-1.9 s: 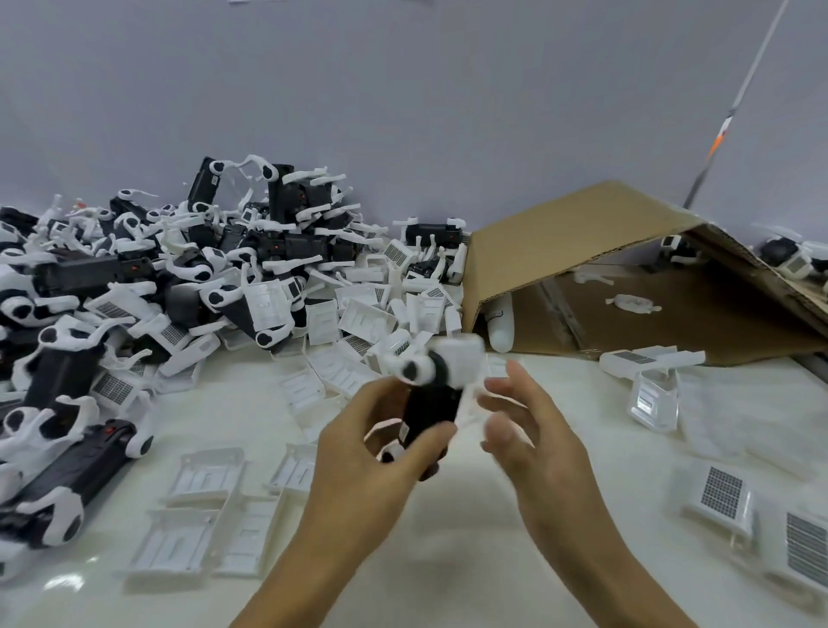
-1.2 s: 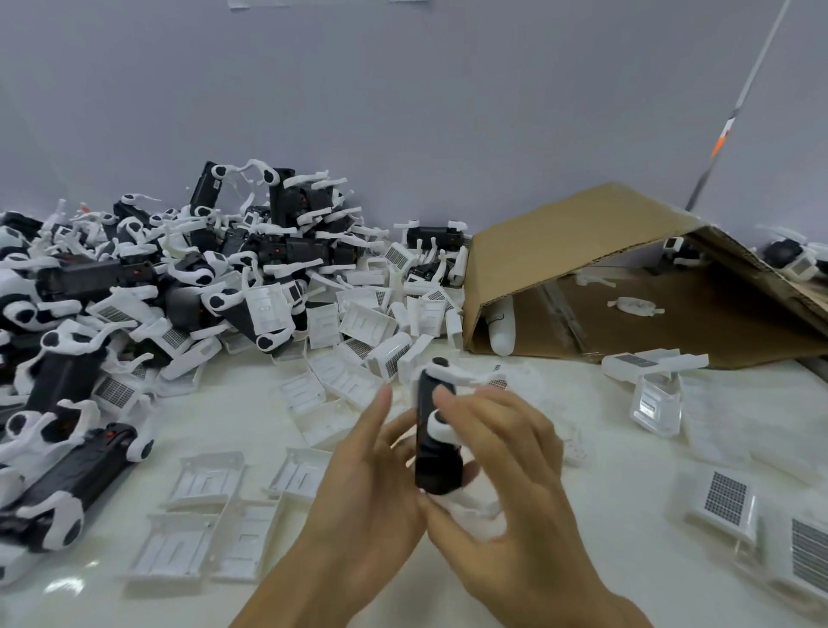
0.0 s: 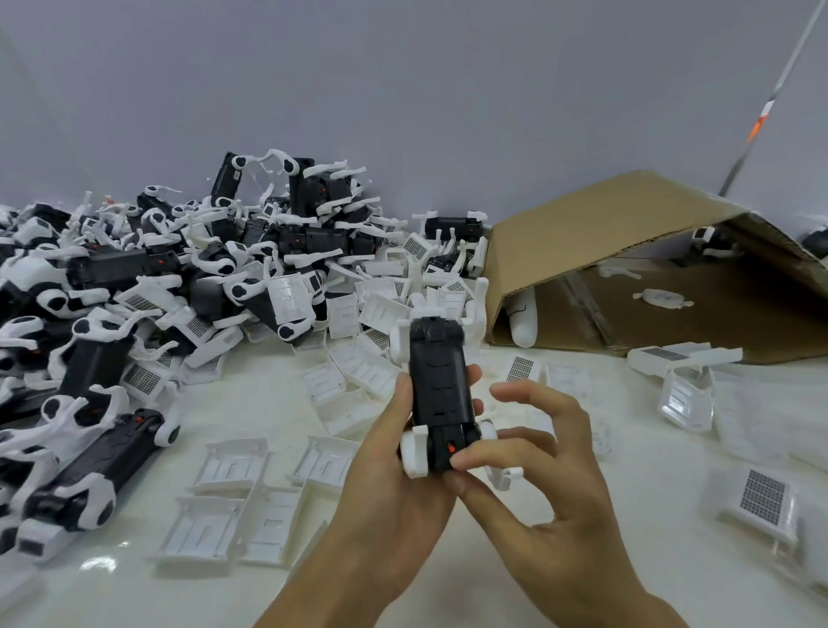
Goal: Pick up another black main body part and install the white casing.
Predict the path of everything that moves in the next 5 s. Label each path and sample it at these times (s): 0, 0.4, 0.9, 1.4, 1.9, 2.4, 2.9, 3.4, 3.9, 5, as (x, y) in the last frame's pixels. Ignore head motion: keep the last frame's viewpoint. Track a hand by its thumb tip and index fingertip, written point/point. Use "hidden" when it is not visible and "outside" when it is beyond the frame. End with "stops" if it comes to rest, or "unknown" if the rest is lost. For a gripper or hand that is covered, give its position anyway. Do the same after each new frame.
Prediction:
black robot dog body with white legs: (441, 392) (444, 394) (439, 393) (430, 418) (531, 390) (536, 392) (514, 404) (512, 385) (513, 388) (521, 407)
white casing with grid panel: (327, 464) (327, 464) (327, 464) (327, 464) (327, 464) (355, 382) (506, 433) (524, 457) (450, 412) (486, 431)
left hand: (411, 373)/(482, 377) (412, 375)/(484, 383) (406, 372)/(478, 380) (466, 410)/(398, 392) (300, 382)/(325, 358) (325, 375)/(332, 378) (479, 445)/(480, 413) (497, 451)/(487, 398) (421, 387)/(427, 407) (443, 403)/(446, 423)
right hand: (448, 482)/(453, 452) (444, 485)/(446, 428) (442, 485)/(439, 442) (461, 469)/(496, 377) (473, 443)/(511, 394) (517, 422)/(519, 387) (470, 456)/(513, 396) (499, 464)/(490, 385) (497, 432)/(489, 380) (502, 403)/(495, 383)

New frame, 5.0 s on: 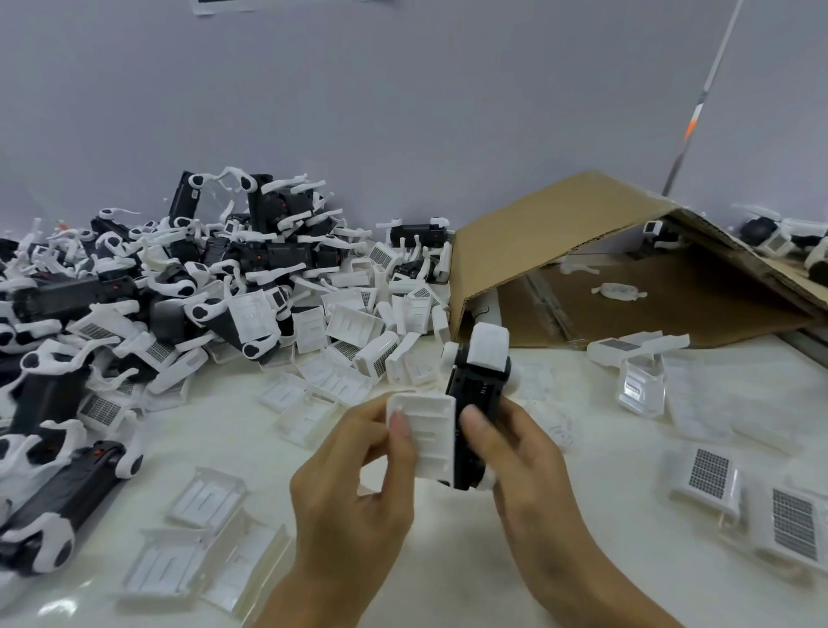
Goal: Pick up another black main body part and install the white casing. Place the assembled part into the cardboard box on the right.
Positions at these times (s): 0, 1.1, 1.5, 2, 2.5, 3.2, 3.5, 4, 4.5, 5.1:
black robot dog body with white legs: (476, 408) (457, 412) (455, 413) (441, 424) (451, 446) (448, 432) (433, 414) (635, 242) hidden hidden
white casing with grid panel: (422, 436) (426, 422) (424, 422) (435, 433) (449, 452) (433, 435) (412, 415) (612, 216) hidden hidden
left hand: (398, 411)/(402, 430) (431, 415)/(404, 373) (430, 409)/(417, 376) (441, 412)/(454, 406) (453, 436)/(450, 448) (431, 416)/(454, 408) (422, 409)/(434, 391) (341, 382)/(356, 386) (350, 386)/(362, 390) (252, 320)/(222, 314)
right hand: (456, 406)/(452, 386) (469, 414)/(444, 386) (472, 413)/(449, 384) (462, 408)/(436, 389) (467, 414)/(438, 433) (460, 421)/(433, 413) (440, 445)/(454, 396) (646, 228)/(631, 237) (563, 293)/(540, 299) (369, 415)/(356, 434)

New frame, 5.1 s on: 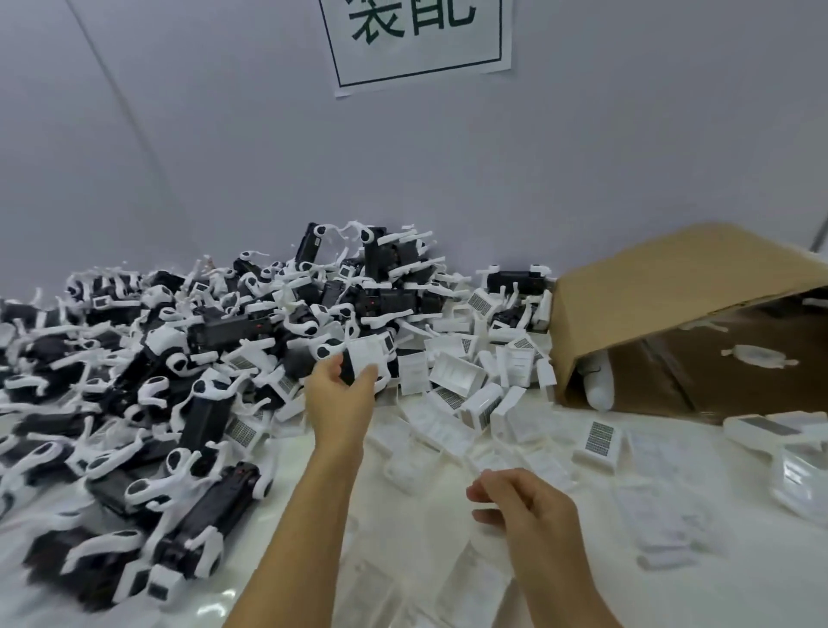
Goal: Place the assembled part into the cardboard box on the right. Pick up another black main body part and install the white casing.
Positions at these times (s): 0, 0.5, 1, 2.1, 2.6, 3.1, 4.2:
black robot dog body with white legs: (347, 366) (358, 364) (361, 417) (504, 414) (505, 438) (523, 446) (472, 426)
white casing with grid panel: (369, 356) (352, 377) (336, 484) stops
left hand: (369, 365)/(341, 355) (357, 339)/(343, 358) (375, 435)/(360, 407) (489, 411)/(512, 394) (522, 437)/(514, 410) (505, 463)/(525, 405) (442, 401)/(484, 397)
right hand: (480, 473)/(468, 493) (473, 476)/(468, 502) (476, 476)/(468, 498) (485, 505)/(554, 409) (475, 512)/(497, 459) (485, 487)/(544, 392) (471, 536)/(485, 459)

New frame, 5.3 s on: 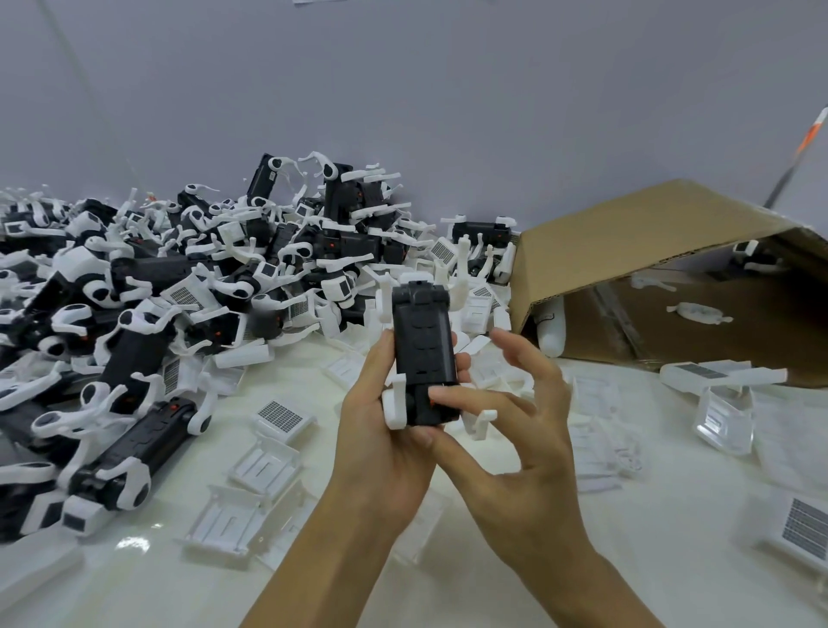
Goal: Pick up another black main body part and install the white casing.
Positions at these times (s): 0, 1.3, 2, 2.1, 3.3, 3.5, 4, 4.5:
black robot dog body with white legs: (424, 354) (373, 362) (443, 383) (469, 388) (463, 371) (470, 371) (461, 362) (461, 373)
white casing with grid panel: (419, 527) (423, 506) (476, 400) (496, 393) (464, 370) (471, 371) (450, 371) (463, 376)
left hand: (396, 338)/(452, 340) (391, 344)/(385, 338) (430, 348)/(443, 340) (457, 369)/(474, 348) (467, 366)/(465, 343) (465, 369)/(469, 347) (433, 357)/(463, 346) (471, 364)/(441, 349)
right hand: (416, 434)/(434, 378) (385, 524)/(393, 440) (500, 358)/(473, 367) (513, 357)/(490, 353) (489, 364)/(488, 353) (499, 370)/(467, 359) (453, 398)/(477, 341) (450, 380)/(466, 343)

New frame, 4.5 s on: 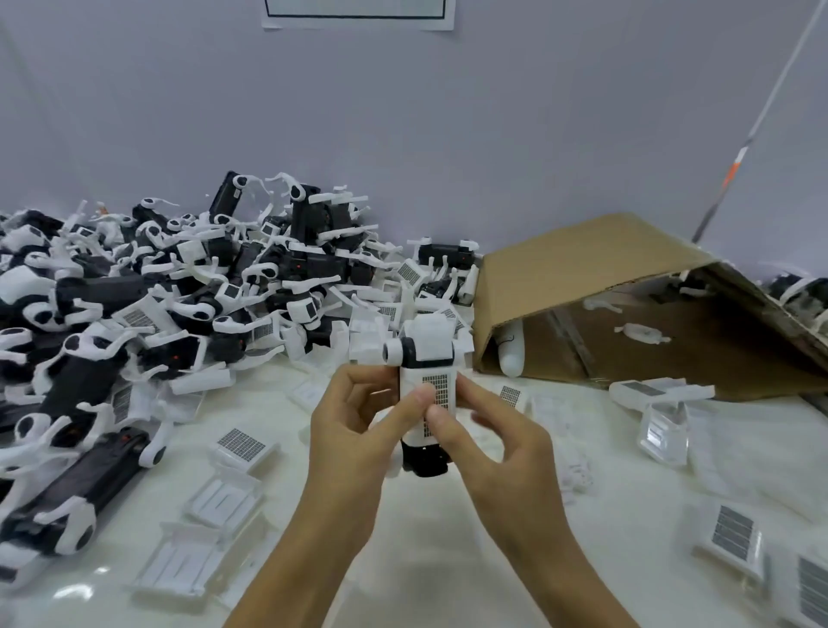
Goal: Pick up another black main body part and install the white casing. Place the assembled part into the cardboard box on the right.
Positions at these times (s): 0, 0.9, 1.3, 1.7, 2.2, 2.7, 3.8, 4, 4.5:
black robot dog body with white legs: (427, 399) (782, 204) hidden hidden hidden hidden hidden hidden hidden
black robot dog body with white legs: (312, 267) (312, 267) (312, 267) (318, 265) (361, 243) (446, 411) (391, 382) stops
left hand: (437, 390)/(408, 375) (390, 380)/(407, 395) (350, 377)/(363, 388) (302, 268)/(318, 244) (321, 231)/(326, 219) (460, 450)/(444, 396) (390, 359)/(409, 369) (404, 356)/(415, 381) (420, 407)/(416, 383)
right hand: (416, 406)/(431, 369) (527, 311)/(509, 325) (417, 413)/(403, 432) (408, 416)/(397, 437) (414, 396)/(404, 415) (477, 374)/(478, 375) (383, 453)/(433, 372) (383, 461)/(421, 397) (402, 460)/(426, 368)

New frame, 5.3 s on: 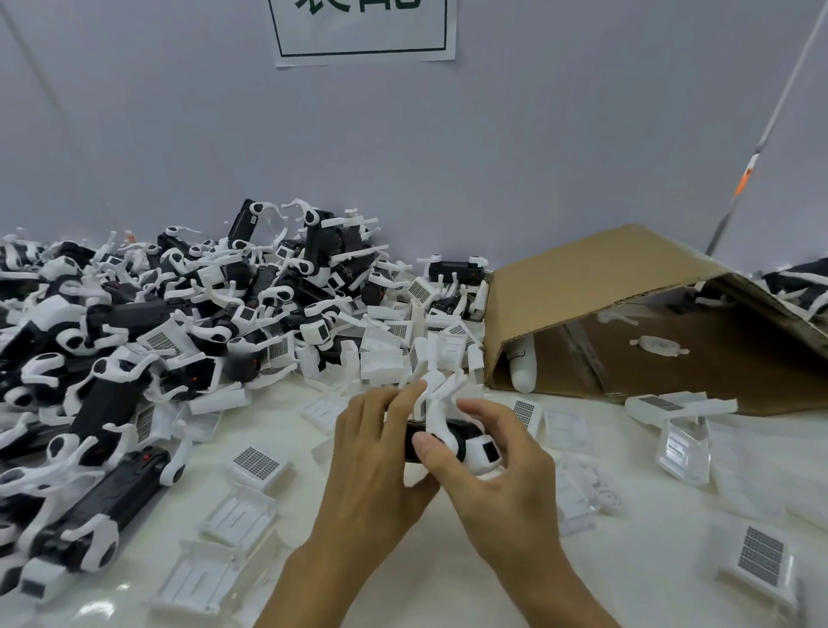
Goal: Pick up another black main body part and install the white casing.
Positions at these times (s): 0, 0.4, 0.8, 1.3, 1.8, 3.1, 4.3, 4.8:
black robot dog body with white legs: (440, 440) (398, 399) (396, 406) (395, 405) (395, 406) (404, 424) stops
white casing with grid panel: (524, 414) (524, 414) (524, 414) (524, 414) (524, 414) (500, 443) (487, 430) (440, 413)
left hand: (436, 465)/(426, 381) (416, 399)/(401, 375) (375, 390)/(431, 385) (377, 389)/(431, 382) (375, 392)/(425, 387) (396, 410)/(406, 394) (419, 411)/(422, 391) (426, 401)/(416, 375)
right hand: (423, 446)/(452, 403) (511, 414)/(479, 370) (388, 480)/(400, 438) (388, 476)/(405, 455) (389, 477)/(398, 447) (479, 427)/(490, 428) (485, 398)/(497, 376) (437, 428)/(448, 385)

